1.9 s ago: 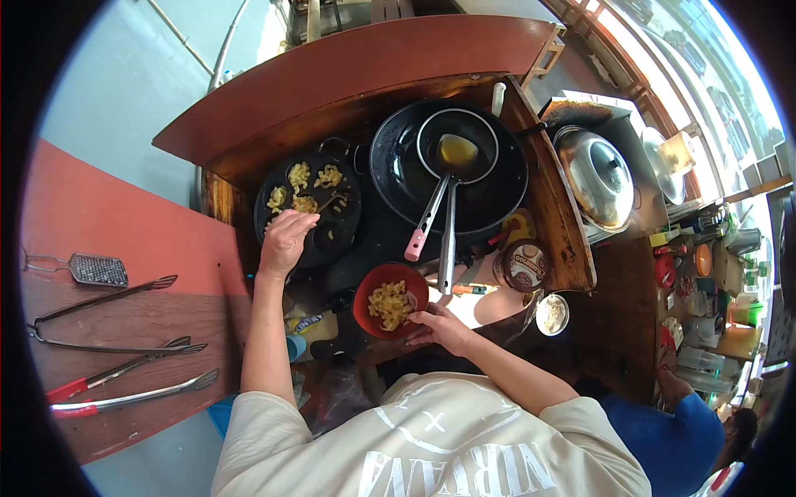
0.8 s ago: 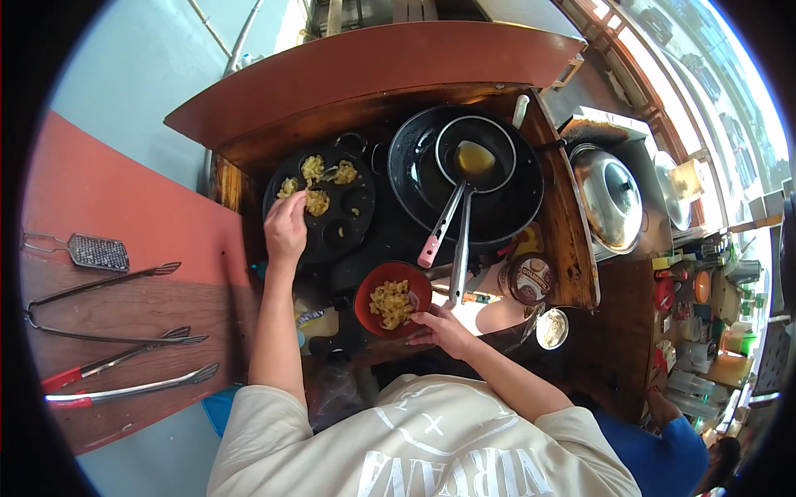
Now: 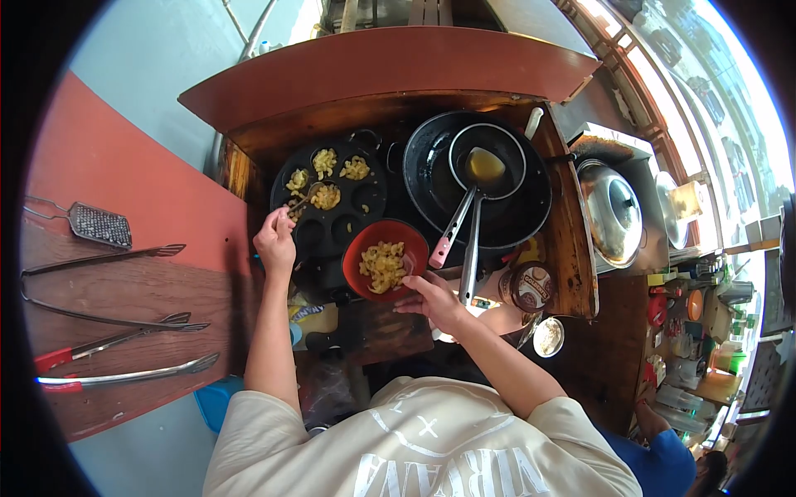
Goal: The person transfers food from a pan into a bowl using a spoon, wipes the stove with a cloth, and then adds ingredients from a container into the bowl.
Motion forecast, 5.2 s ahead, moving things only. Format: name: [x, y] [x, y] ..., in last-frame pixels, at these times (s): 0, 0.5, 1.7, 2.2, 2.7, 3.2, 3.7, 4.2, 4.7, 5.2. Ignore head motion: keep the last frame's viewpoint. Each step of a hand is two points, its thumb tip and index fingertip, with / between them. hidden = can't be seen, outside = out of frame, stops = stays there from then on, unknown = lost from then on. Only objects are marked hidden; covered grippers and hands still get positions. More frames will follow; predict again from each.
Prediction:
red bowl of macaroni: [386, 260] [374, 243] [355, 229] [362, 240] [365, 245] [367, 261] [370, 270] [377, 258] [367, 247] [356, 231]
small metal spoon: [303, 200] [308, 209] [277, 188] [282, 193] [297, 203] [285, 218] [305, 167] [300, 167] [303, 173] [289, 186]
left hand: [284, 212]/[285, 209] [283, 210]/[290, 212] [267, 203]/[267, 193] [262, 198]/[269, 195] [278, 223]/[281, 215] [272, 240]/[273, 233] [299, 178]/[301, 168] [283, 167]/[288, 167] [276, 175]/[282, 177] [271, 203]/[274, 195]
right hand: [407, 277]/[403, 273] [392, 260]/[389, 258] [372, 248]/[369, 246] [381, 255]/[379, 255] [385, 261]/[382, 262] [390, 278]/[386, 274] [393, 288]/[391, 285] [398, 276]/[392, 275] [385, 262]/[382, 263] [373, 248]/[373, 246]

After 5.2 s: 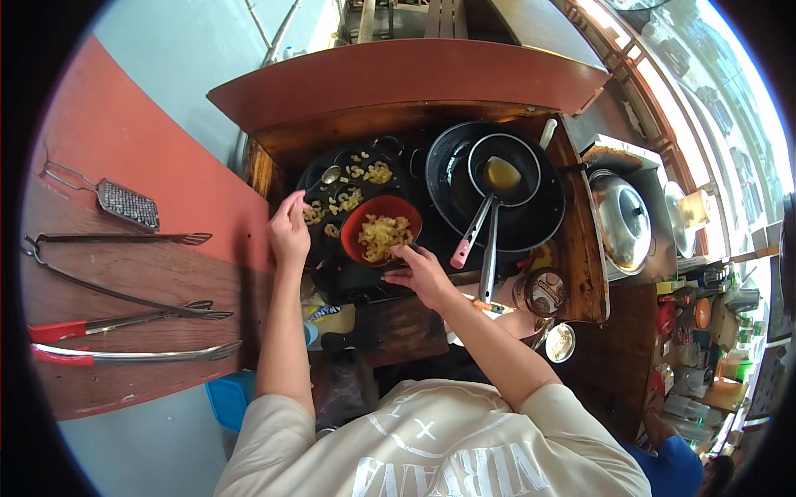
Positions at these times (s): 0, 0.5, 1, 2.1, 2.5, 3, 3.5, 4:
red bowl of macaroni: [381, 231] [391, 263] [409, 277] [415, 283] [413, 287] [412, 291] [391, 260] [370, 233]
small metal spoon: [317, 185] [335, 174] [352, 176] [354, 205] [306, 207] [301, 219] [311, 228] [324, 233]
left hand: [299, 200]/[301, 193] [319, 174]/[324, 171] [336, 189]/[344, 181] [342, 216]/[351, 208] [297, 224]/[297, 218] [297, 241]/[296, 231] [297, 245]/[301, 239] [307, 253]/[310, 245]
right hand: [397, 246]/[395, 246] [413, 280]/[409, 277] [430, 293]/[424, 290] [437, 301]/[429, 297] [434, 304]/[428, 299] [433, 307]/[426, 302] [412, 277]/[410, 276] [386, 247]/[384, 249]

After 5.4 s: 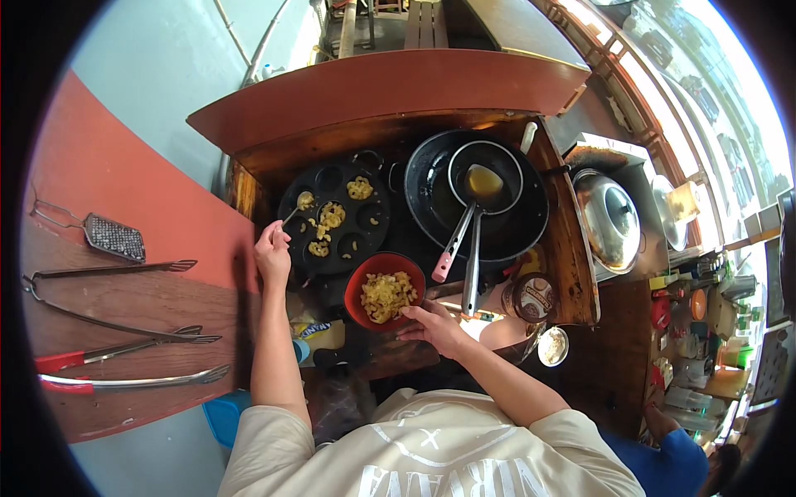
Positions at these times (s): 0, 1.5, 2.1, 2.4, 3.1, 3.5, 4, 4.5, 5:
red bowl of macaroni: [384, 291] [391, 296] [383, 283] [369, 264] [371, 270] [405, 297] [411, 300] [403, 310] [398, 317]
small metal spoon: [292, 214] [316, 214] [310, 224] [300, 228] [303, 233] [314, 223] stops
left hand: [280, 227]/[281, 221] [300, 233]/[302, 225] [287, 222]/[293, 224] [274, 230]/[281, 231] [287, 255]/[289, 245] [299, 246]/[303, 236] [298, 236]/[300, 230] [309, 228]/[310, 223] [305, 233]/[307, 227]
right hand: [407, 307]/[402, 305] [412, 312]/[408, 309] [404, 299]/[402, 296] [389, 280]/[387, 278] [397, 287]/[390, 284] [432, 317]/[422, 309] [437, 319]/[427, 312] [429, 326]/[419, 315] [425, 332]/[414, 324]

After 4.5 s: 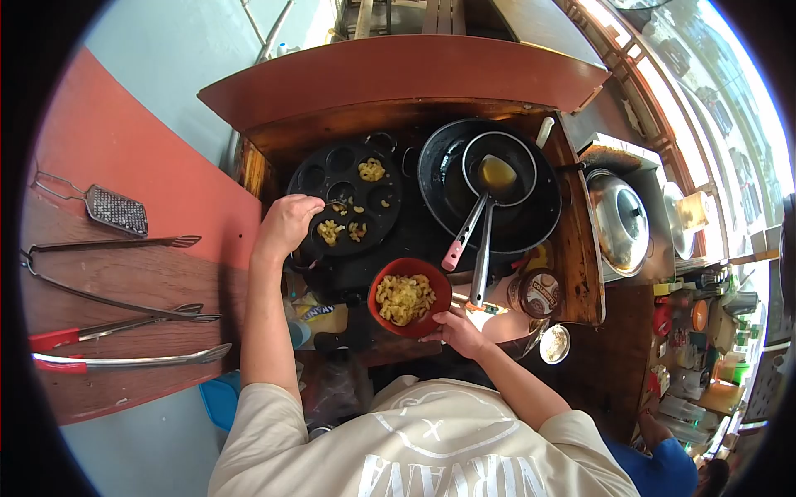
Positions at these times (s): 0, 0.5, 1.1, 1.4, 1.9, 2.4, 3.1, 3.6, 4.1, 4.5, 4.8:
red bowl of macaroni: [409, 297] [404, 304] [398, 302] [393, 299] [390, 291] [392, 285] [394, 284] [390, 275] [385, 263] [376, 254] [385, 265]
small metal spoon: [330, 205] [327, 208] [314, 226] [310, 238] [304, 252] [299, 244] [309, 246] [317, 260] [314, 253] [325, 253] [308, 250]
left hand: [319, 208]/[321, 203] [315, 213]/[317, 207] [299, 245]/[305, 235] [301, 259]/[303, 250] [298, 275]/[300, 266] [292, 274]/[291, 264] [306, 272]/[304, 262] [308, 271]/[312, 267] [295, 268]/[300, 263] [312, 282]/[312, 273] [303, 263]/[302, 255]
right hand: [436, 315]/[426, 303] [431, 320]/[420, 312] [424, 319]/[414, 309] [418, 315]/[410, 305] [413, 307]/[407, 301] [415, 301]/[409, 296] [415, 298]/[411, 295] [410, 290]/[407, 287] [406, 279]/[403, 277] [399, 268]/[397, 265] [408, 282]/[404, 278]

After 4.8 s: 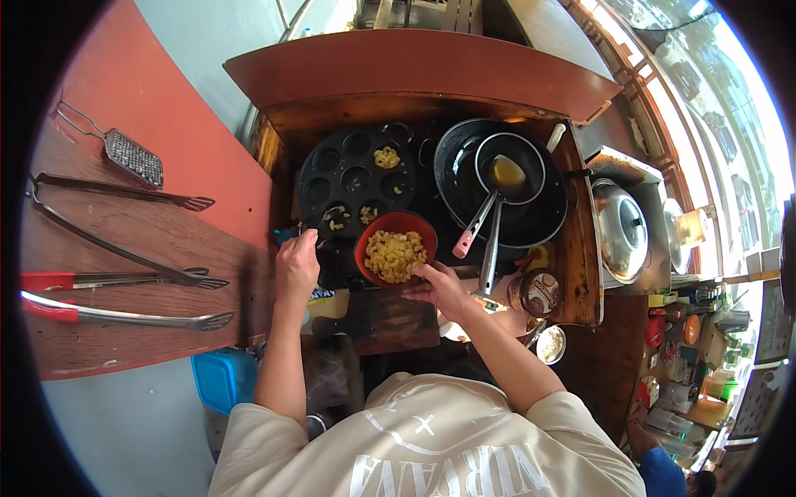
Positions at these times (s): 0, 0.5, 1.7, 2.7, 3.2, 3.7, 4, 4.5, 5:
red bowl of macaroni: [396, 248] [407, 263] [404, 258] [405, 253] [405, 253] [409, 262] [414, 263] [411, 247] [409, 227]
small metal spoon: [321, 226] [321, 234] [361, 215] [367, 207] [366, 228] [384, 151] [371, 154] [371, 159] [359, 161]
left hand: [314, 239]/[314, 231] [303, 242]/[307, 241] [343, 233]/[347, 224] [342, 224]/[346, 217] [335, 231]/[341, 232] [373, 162]/[378, 154] [354, 152]/[357, 153] [353, 151]/[357, 154] [333, 157]/[337, 159]
right hand: [418, 266]/[413, 264] [427, 280]/[422, 276] [422, 273]/[420, 273] [424, 268]/[420, 266] [423, 268]/[420, 266] [428, 279]/[424, 275] [434, 282]/[428, 277] [433, 269]/[424, 265] [428, 247]/[421, 246]

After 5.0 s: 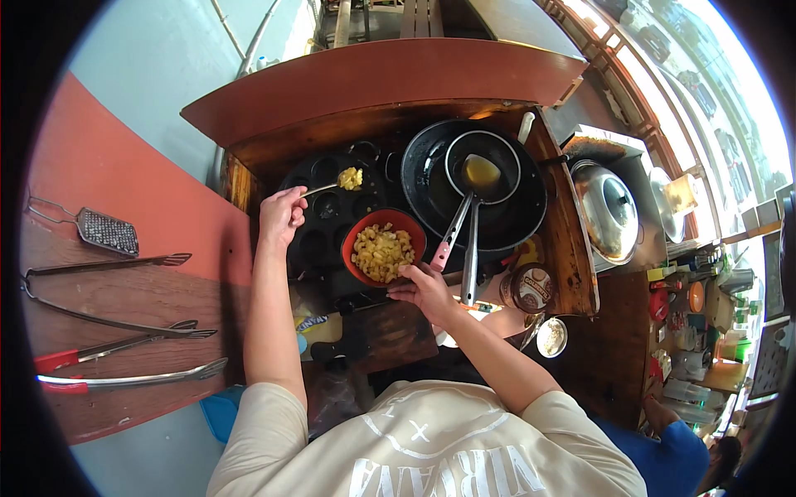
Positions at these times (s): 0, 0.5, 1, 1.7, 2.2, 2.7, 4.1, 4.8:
red bowl of macaroni: [383, 247] [377, 242] [390, 253] [389, 248] [400, 263] [408, 265] [407, 340] [410, 368]
small metal spoon: [326, 188] [340, 178] [347, 185] [353, 231] [347, 180] [346, 204] hidden hidden
left hand: [299, 189]/[304, 190] [326, 192]/[328, 188] [331, 185]/[336, 187] [323, 239]/[330, 236] [336, 174]/[338, 176] [328, 205]/[330, 206] [354, 318]/[344, 318] [331, 481]/[332, 482]
right hand: [405, 265]/[399, 264] [399, 261]/[394, 261] [408, 273]/[403, 270] [409, 266]/[403, 266] [419, 283]/[415, 277] [426, 283]/[420, 279] [433, 348]/[423, 342] [447, 351]/[440, 346]

